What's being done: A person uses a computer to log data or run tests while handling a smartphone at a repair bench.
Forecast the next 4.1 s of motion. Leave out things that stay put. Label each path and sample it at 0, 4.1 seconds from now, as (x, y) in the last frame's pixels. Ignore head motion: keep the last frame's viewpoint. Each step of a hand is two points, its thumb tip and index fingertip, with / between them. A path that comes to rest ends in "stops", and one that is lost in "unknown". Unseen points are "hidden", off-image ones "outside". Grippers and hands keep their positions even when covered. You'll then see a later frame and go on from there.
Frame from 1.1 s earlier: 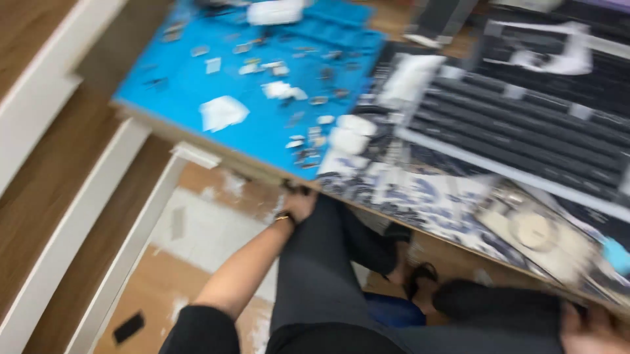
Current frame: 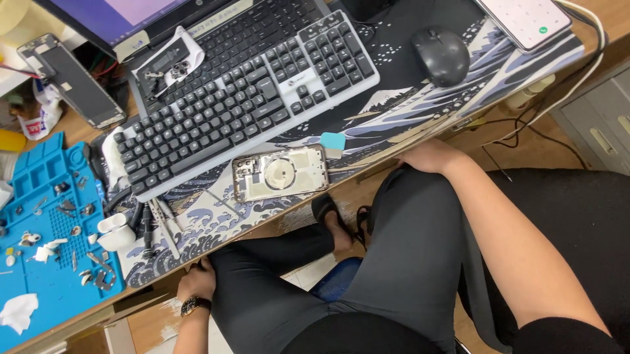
black computer mouse: (441, 56) (419, 69)
right hand: (399, 154)/(396, 168) (407, 73)/(408, 50)

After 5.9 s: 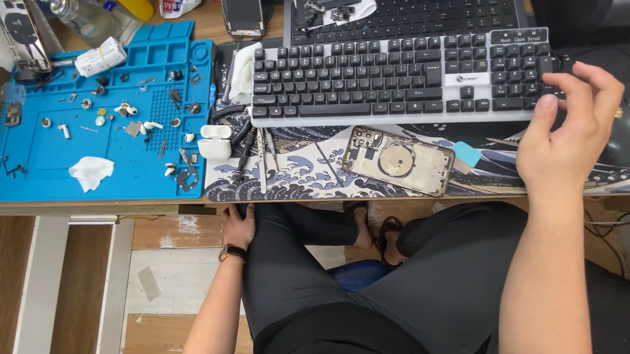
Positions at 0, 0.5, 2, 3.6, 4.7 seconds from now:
right hand: (551, 93)/(547, 79) (543, 91)/(542, 78) (570, 86)/(555, 70) (513, 92)/(499, 78) (599, 120)/(618, 140)

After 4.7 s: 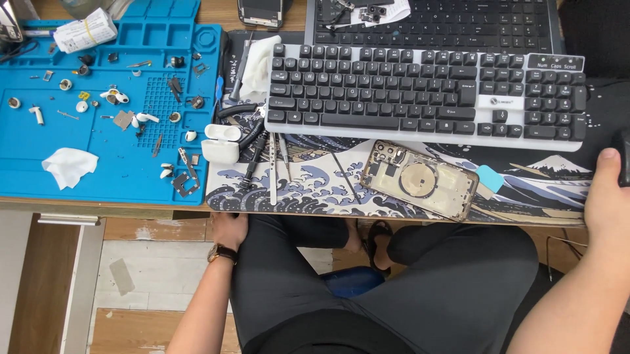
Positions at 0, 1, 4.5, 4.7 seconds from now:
black computer mouse: (624, 157) hidden hidden outside
left hand: (246, 205)/(229, 196) (249, 205)/(234, 194) (317, 104)/(293, 63) (323, 108)/(310, 77)

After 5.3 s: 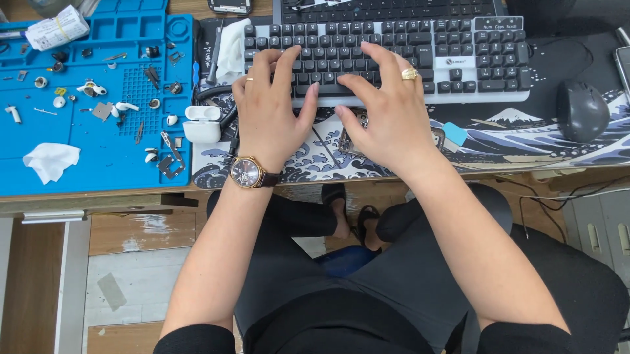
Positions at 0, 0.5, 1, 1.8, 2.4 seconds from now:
left hand: (313, 86)/(298, 51) (311, 85)/(298, 63) (316, 86)/(295, 61) (315, 88)/(302, 68) (316, 87)/(303, 67)
right hand: (340, 107)/(343, 81) (332, 102)/(343, 78) (334, 105)/(340, 87) (559, 101)/(599, 76) (561, 105)/(576, 84)

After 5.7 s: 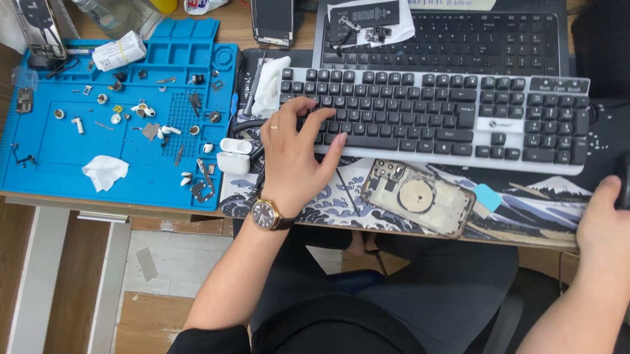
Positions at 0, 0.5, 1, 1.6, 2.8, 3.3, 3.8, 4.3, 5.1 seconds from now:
black computer mouse: (624, 187) hidden hidden (622, 184) outside (620, 183) (598, 186) hidden hidden
left hand: (340, 136)/(331, 115) (335, 142)/(326, 121) (329, 142)/(322, 121) (332, 141)/(326, 118) (340, 136)/(332, 113) (338, 133)/(331, 113) (344, 134)/(334, 101) (362, 140)/(344, 107) (351, 133)/(333, 113)

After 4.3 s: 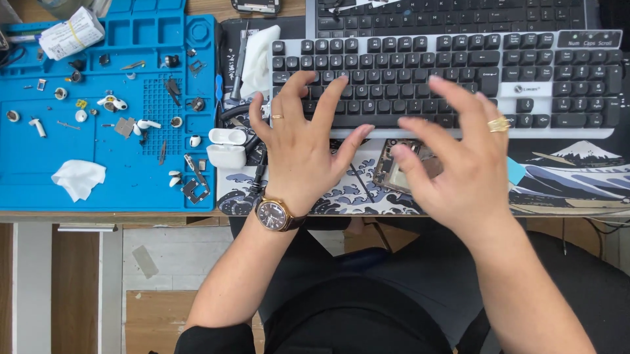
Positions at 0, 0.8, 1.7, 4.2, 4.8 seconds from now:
left hand: (368, 124)/(344, 85) (354, 115)/(332, 93) (376, 123)/(348, 94) (356, 134)/(336, 98) (368, 151)/(338, 84)
right hand: (395, 143)/(403, 119) (399, 102)/(433, 64) unknown

